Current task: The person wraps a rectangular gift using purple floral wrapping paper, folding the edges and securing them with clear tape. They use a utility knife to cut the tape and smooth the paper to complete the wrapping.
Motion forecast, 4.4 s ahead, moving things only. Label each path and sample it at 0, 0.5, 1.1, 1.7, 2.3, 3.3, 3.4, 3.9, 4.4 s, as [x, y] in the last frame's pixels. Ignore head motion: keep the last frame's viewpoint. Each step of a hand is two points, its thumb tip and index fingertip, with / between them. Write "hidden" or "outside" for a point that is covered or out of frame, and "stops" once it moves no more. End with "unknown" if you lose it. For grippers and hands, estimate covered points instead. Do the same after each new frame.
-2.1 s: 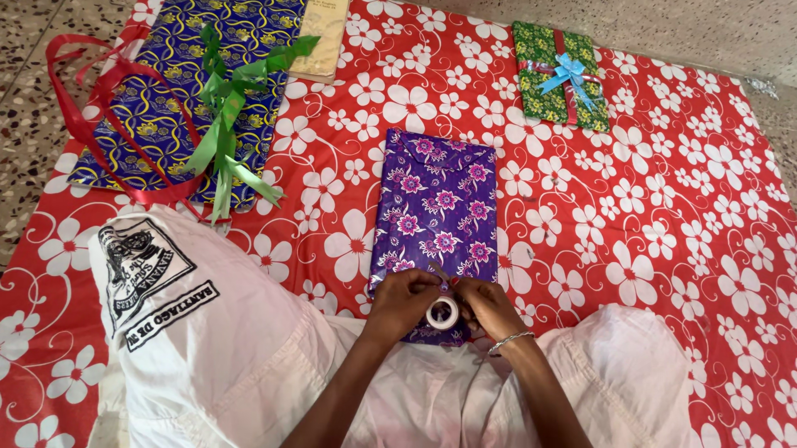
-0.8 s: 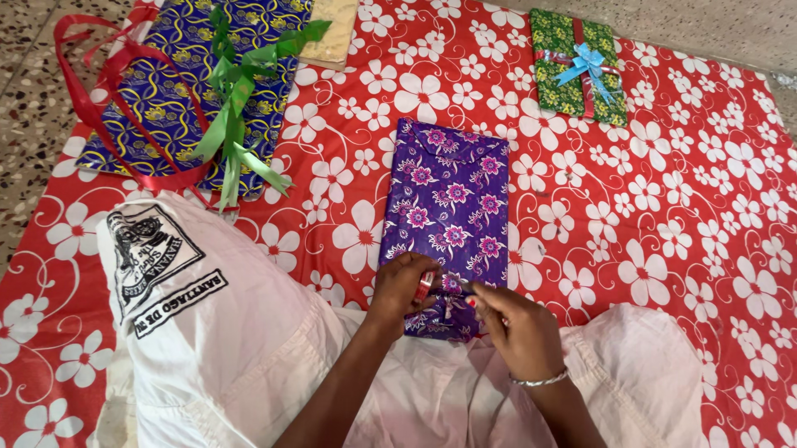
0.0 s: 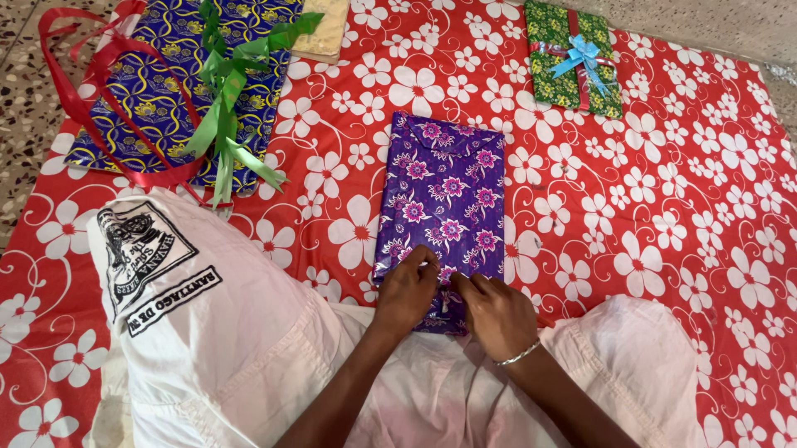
purple floral wrapped gift: [442, 217] [442, 217] [442, 217] [442, 217] [442, 217] [442, 217] [442, 217] [442, 217] [420, 190]
roll of clear tape: [441, 303] [453, 324] [420, 306] [420, 308] [422, 307] [424, 307] [425, 306] hidden hidden
red-handled knife: hidden hidden [510, 266] [497, 264] [484, 261] [491, 257] [491, 256] [528, 251] [521, 250]
left hand: [431, 265]/[433, 265] [452, 289]/[455, 285] [419, 271]/[422, 274] [420, 273]/[424, 276] [424, 271]/[429, 276] [425, 272]/[429, 276] [424, 272]/[429, 276] [398, 251]/[372, 246] [371, 220]/[357, 220]
right hand: [471, 298]/[455, 274] [516, 243]/[507, 227] [517, 275]/[512, 259] [471, 265]/[472, 220] [462, 259]/[452, 231] [476, 260]/[452, 228] [475, 260]/[454, 229] [514, 252]/[512, 247] [501, 243]/[497, 221]

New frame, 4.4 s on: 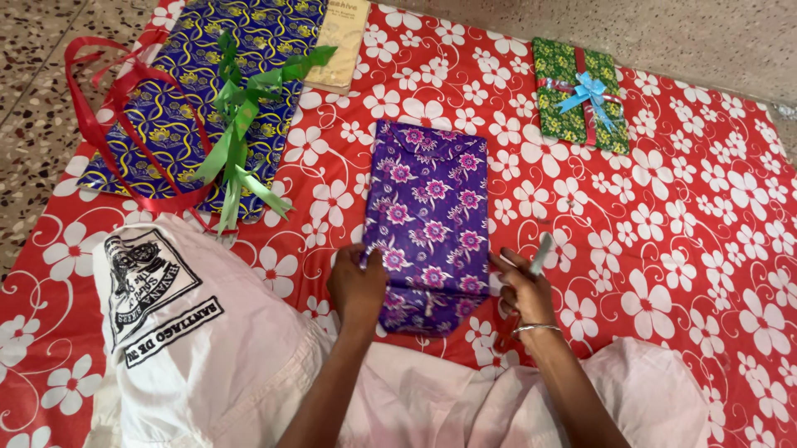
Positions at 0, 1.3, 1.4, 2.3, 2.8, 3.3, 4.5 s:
red-handled knife: [528, 284] [521, 317] [520, 320] [485, 305] [490, 318] [498, 321] [517, 305]
left hand: [378, 250]/[364, 249] [472, 309]/[471, 307] [470, 308]/[468, 309] [453, 276]/[457, 282] [450, 269]/[451, 272] [465, 291]/[463, 291] [497, 294]/[493, 288]
right hand: [507, 276]/[504, 253] [484, 306]/[479, 300] [482, 308]/[478, 302] [479, 301]/[467, 278] [479, 319]/[476, 305] [485, 322]/[480, 312] [500, 302]/[494, 301]

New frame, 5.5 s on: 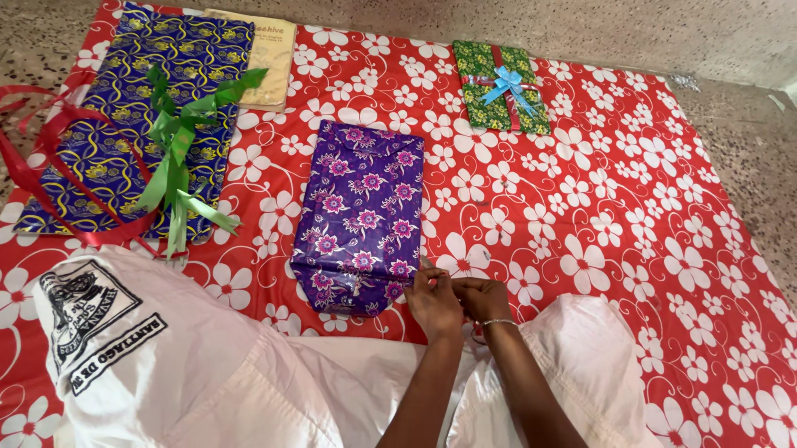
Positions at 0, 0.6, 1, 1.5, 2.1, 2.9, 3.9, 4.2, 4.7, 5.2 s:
roll of clear tape: hidden hidden [420, 307] [404, 301] hidden hidden hidden hidden hidden hidden
red-handled knife: hidden [455, 285] [466, 279] [449, 280] hidden hidden [508, 276] [481, 256] stops
left hand: [445, 276]/[441, 274] [426, 281]/[416, 273] [418, 284]/[428, 282] [405, 275]/[412, 273] [412, 279]/[414, 282] [424, 269]/[433, 272] [403, 287]/[409, 283] [411, 292]/[415, 286] [416, 300]/[418, 296] [416, 298]/[418, 296]
right hand: [455, 285]/[450, 287] [449, 289]/[444, 287] [452, 279]/[444, 278] [458, 285]/[450, 284] [459, 315]/[447, 298] [467, 298]/[460, 290] [496, 267]/[499, 242] [441, 283]/[432, 281] [451, 283]/[437, 258] [454, 285]/[439, 257]

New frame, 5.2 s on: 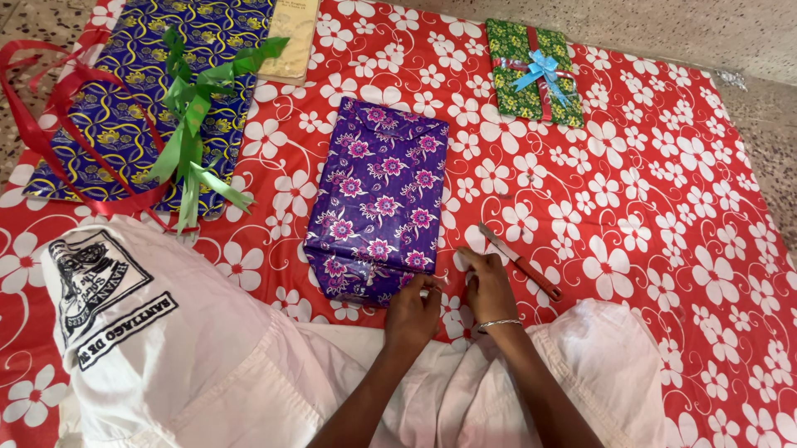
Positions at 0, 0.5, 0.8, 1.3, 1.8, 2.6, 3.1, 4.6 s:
purple floral wrapped gift: [380, 199] [380, 199] [380, 199] [380, 199] [380, 199] [380, 199] [375, 206] [393, 231]
left hand: [438, 290]/[439, 288] [439, 289]/[441, 286] [440, 288]/[441, 285] [446, 290]/[441, 287] [455, 291]/[443, 288] [456, 280]/[463, 265] [360, 232]/[359, 217] [341, 250]/[321, 251]
right hand: [475, 279]/[462, 250] [494, 275]/[483, 257] [499, 268]/[496, 256] [483, 277]/[475, 278] [475, 285]/[468, 288] [492, 273]/[491, 264] [460, 296]/[447, 263] [481, 264]/[472, 260]

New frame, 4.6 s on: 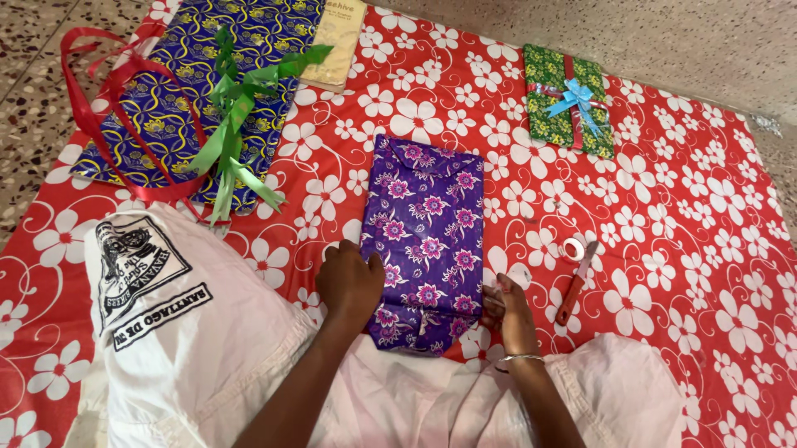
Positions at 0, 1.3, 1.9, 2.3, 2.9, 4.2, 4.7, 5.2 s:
left hand: [374, 255]/[354, 254] [441, 277]/[431, 254] [441, 281]/[437, 248] [439, 283]/[434, 254] [441, 282]/[439, 247] [447, 274]/[429, 250] [429, 284]/[435, 247] [417, 298]/[416, 297]
right hand: [508, 283]/[497, 278] [475, 280]/[465, 273] [477, 278]/[466, 273] [478, 277]/[466, 273] [480, 276]/[467, 273] [481, 256]/[480, 236] [461, 264]/[461, 238] [490, 306]/[455, 319]

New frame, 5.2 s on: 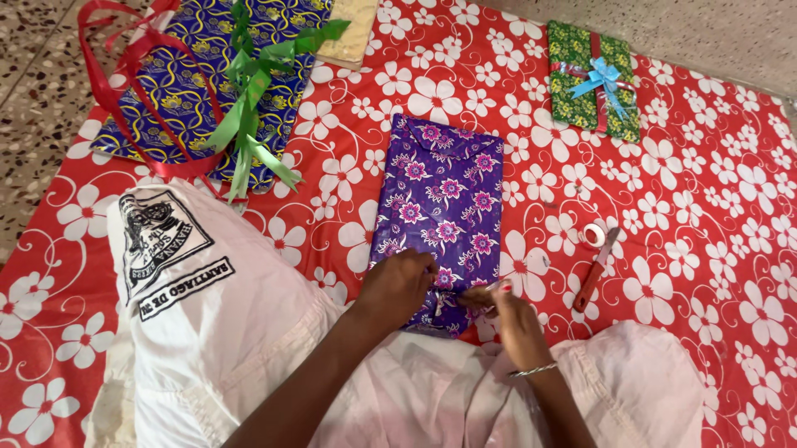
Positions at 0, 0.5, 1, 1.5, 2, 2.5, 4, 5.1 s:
left hand: [432, 273]/[430, 272] [421, 331]/[417, 313] [426, 287]/[417, 270] [429, 265]/[422, 274] [434, 270]/[432, 265] [434, 261]/[430, 252] [439, 236]/[453, 223] [442, 269]/[451, 233]
right hand: [505, 283]/[468, 296] [470, 296]/[450, 295] [481, 285]/[458, 294] [464, 308]/[448, 303] [504, 272]/[470, 280] [475, 265]/[454, 265] [480, 262]/[461, 256] [487, 251]/[465, 247]

